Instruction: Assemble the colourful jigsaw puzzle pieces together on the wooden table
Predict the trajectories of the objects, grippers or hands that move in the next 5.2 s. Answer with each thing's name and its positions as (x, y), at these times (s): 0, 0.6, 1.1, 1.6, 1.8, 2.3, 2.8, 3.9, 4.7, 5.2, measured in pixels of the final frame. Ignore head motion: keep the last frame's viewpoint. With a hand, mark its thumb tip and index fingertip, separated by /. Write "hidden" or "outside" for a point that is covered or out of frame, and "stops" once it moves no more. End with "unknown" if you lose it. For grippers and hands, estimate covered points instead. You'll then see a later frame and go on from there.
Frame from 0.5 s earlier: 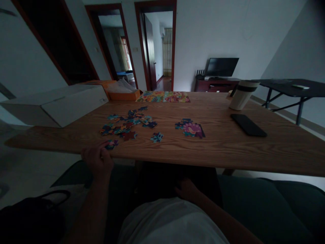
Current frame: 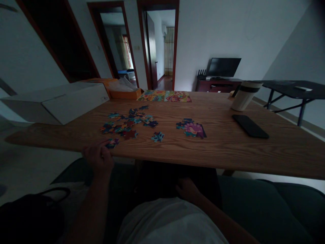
pink and blue joined puzzle section: (192, 128) (192, 128) (192, 128) (192, 128) (192, 128) (188, 126) (195, 123) stops
red puzzle piece with pale tab: (129, 124) (129, 124) (129, 124) (129, 124) (129, 124) (129, 124) (129, 124) (129, 124) (129, 124) (136, 113)
right hand: (177, 187)/(178, 189) outside (206, 100)/(212, 98) (195, 118)/(194, 117) (193, 123)/(192, 121) (186, 135)/(182, 131) (195, 132)/(191, 130) (197, 130)/(192, 129) stops

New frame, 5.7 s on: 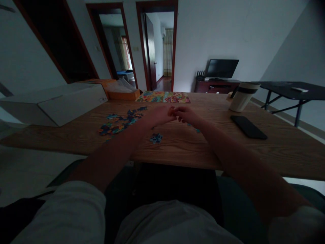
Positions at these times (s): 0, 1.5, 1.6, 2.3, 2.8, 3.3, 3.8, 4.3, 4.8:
red puzzle piece with pale tab: (173, 112) (168, 125) (169, 125) (180, 126) (179, 126) (175, 126) (174, 129) stops
red puzzle piece: hidden (132, 125) (138, 125) (171, 124) stops
right hand: (174, 113)/(171, 115) (172, 128)/(168, 126) (173, 128)/(169, 126) (183, 122)/(180, 122) (182, 121)/(179, 120) (180, 121)/(177, 124) (177, 127)/(173, 128) (176, 132)/(170, 129) (177, 133)/(168, 128)

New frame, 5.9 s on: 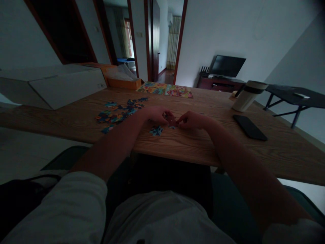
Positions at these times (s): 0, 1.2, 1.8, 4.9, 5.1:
left hand: (166, 124)/(173, 119) (128, 101)/(127, 99) (117, 125)/(120, 117) (123, 122)/(125, 116) (122, 118)/(122, 115)
right hand: (180, 127)/(176, 128) (183, 119)/(182, 119) (182, 121)/(181, 121) stops

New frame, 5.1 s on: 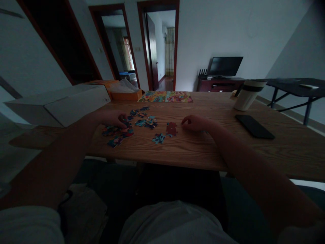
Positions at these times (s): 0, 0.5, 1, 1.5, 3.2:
dark puzzle piece with green marks: (126, 123) (166, 109) (175, 111) (177, 112) (186, 108)
left hand: (127, 129)/(126, 126) (165, 107)/(164, 103) (172, 113)/(169, 110) (172, 114)/(171, 113) (121, 119)/(117, 117)
right hand: (184, 126)/(182, 126) (178, 119)/(176, 121) (178, 116)/(179, 120) (180, 114)/(179, 118) (189, 104)/(189, 109)

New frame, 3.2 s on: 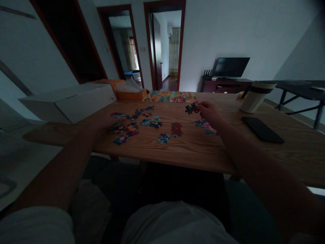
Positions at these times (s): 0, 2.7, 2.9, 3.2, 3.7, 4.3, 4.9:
dark puzzle piece with green marks: (191, 108) (191, 111) (190, 111) (188, 114) (187, 113) (186, 121) (188, 131)
navy and orange puzzle piece: hidden (117, 126) (123, 124) (134, 122) (181, 114) (181, 118) (183, 132)
left hand: (126, 118)/(122, 115) (122, 130)/(122, 122) unknown
right hand: (195, 104)/(194, 109) (194, 108)/(193, 111) (195, 109)/(193, 112) (190, 111)/(191, 115) (188, 110)/(187, 113) (186, 119)/(183, 120) (185, 130)/(182, 129)

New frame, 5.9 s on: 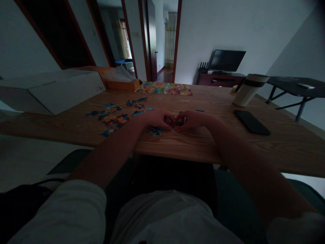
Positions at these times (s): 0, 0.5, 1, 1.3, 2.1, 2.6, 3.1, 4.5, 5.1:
dark puzzle piece with green marks: (180, 122) (179, 121) (180, 120) (180, 121) (182, 115) (182, 115) (179, 112) hidden (186, 112)
navy and orange puzzle piece: (174, 124) (173, 123) (172, 122) (173, 123) (178, 124) (178, 124) (174, 112) (167, 93) hidden
left hand: (171, 131)/(174, 125) (171, 130)/(175, 124) (171, 131)/(177, 125) (171, 131)/(176, 127) (172, 131)/(177, 131) (172, 130)/(177, 122) (176, 117)/(172, 118) (161, 96)/(161, 96) unknown
right hand: (177, 130)/(174, 124) (177, 129)/(173, 125) (176, 128)/(175, 125) (175, 128)/(174, 126) (182, 130)/(181, 125) (183, 128)/(184, 124) (179, 113)/(181, 111) (182, 106)/(183, 104) (182, 116)/(182, 111)

